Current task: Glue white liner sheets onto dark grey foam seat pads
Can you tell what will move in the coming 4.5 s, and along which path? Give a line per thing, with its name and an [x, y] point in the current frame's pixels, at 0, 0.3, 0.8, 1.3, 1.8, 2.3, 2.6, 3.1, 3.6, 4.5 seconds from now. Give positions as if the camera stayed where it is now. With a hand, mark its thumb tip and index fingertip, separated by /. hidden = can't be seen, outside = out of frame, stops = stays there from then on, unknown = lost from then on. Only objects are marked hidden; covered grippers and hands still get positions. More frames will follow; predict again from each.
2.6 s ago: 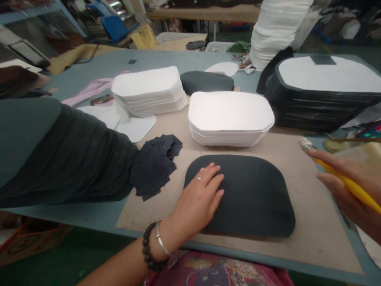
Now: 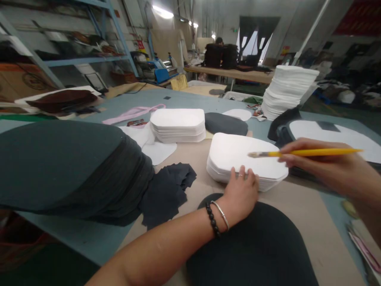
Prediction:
yellow-handled glue brush: [305, 153] [237, 148] [230, 122] [238, 118] [281, 126] [295, 142] [295, 154] [293, 165] [294, 141] [355, 185]
left hand: [258, 193]/[258, 176] [260, 193]/[258, 177] [261, 192]/[258, 177] [263, 197]/[258, 177] [261, 195]/[258, 178] [263, 193]/[259, 178] [262, 154]/[251, 163] [260, 154]/[251, 160] [251, 168]/[252, 169] [281, 162]/[276, 160]
right hand: [287, 164]/[285, 157] [230, 160]/[227, 159] [224, 125]/[227, 125] [231, 120]/[236, 119] [273, 130]/[276, 130] [290, 143]/[291, 146] [282, 154]/[284, 159] [286, 166]/[282, 167] [292, 140]/[294, 146] [331, 191]/[325, 186]

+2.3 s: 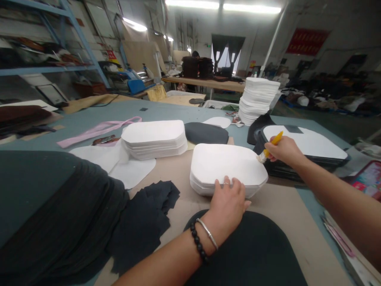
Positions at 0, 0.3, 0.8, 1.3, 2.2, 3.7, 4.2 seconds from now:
yellow-handled glue brush: [270, 147] [271, 160] [272, 171] [269, 146] [323, 183] [345, 211] outside
white liner sheet: [229, 164] [229, 164] [229, 164] [229, 164] [227, 161] [253, 141] outside
left hand: [249, 203]/[244, 187] [243, 164]/[235, 172] [241, 164]/[234, 170] [235, 179]/[236, 178] [261, 168]/[257, 167] [211, 151]/[234, 135] [192, 275]/[179, 285]
right hand: [267, 149]/[268, 152] [261, 162]/[263, 166] [265, 173]/[263, 173] [267, 145]/[270, 152] [306, 192]/[301, 187] [305, 201]/[310, 190] outside

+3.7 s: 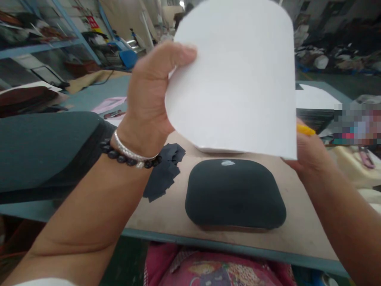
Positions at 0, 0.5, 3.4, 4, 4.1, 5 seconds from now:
yellow-handled glue brush: [305, 130] [304, 194] hidden [291, 183] [291, 185] [309, 190]
white liner sheet: [235, 79] [235, 201] [235, 194] stops
left hand: [192, 71]/[213, 64] [194, 188]/[186, 196] [196, 182]/[192, 188] stops
right hand: [276, 128]/[284, 124] [283, 202]/[290, 200] unknown

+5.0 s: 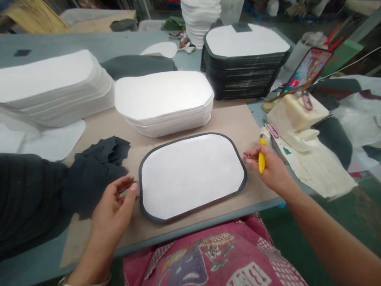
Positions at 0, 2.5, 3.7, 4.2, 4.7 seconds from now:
yellow-handled glue brush: [263, 149] hidden [206, 129] [261, 149] [288, 177]
small dark fabric patch: hidden [107, 195] [187, 149] stops

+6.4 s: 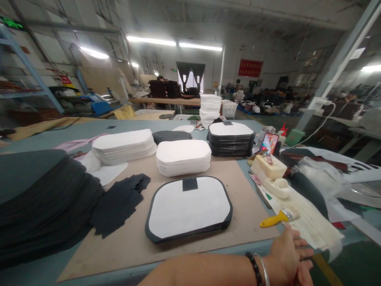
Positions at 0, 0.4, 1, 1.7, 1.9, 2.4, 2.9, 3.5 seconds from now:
dark grey foam pad: [190, 207] [190, 207] [193, 204] [195, 202] [196, 202] [195, 202] [190, 203] [197, 195]
white liner sheet: [190, 206] [190, 206] [193, 204] [195, 202] [196, 202] [195, 202] [190, 203] [197, 197]
small dark fabric patch: [190, 184] [190, 184] [192, 185] [193, 185] [193, 185] [192, 186] [188, 186] [199, 194]
stack of lined foam pads: [190, 214] [190, 214] [193, 208] [195, 206] [197, 205] [195, 204] [190, 204] [198, 183]

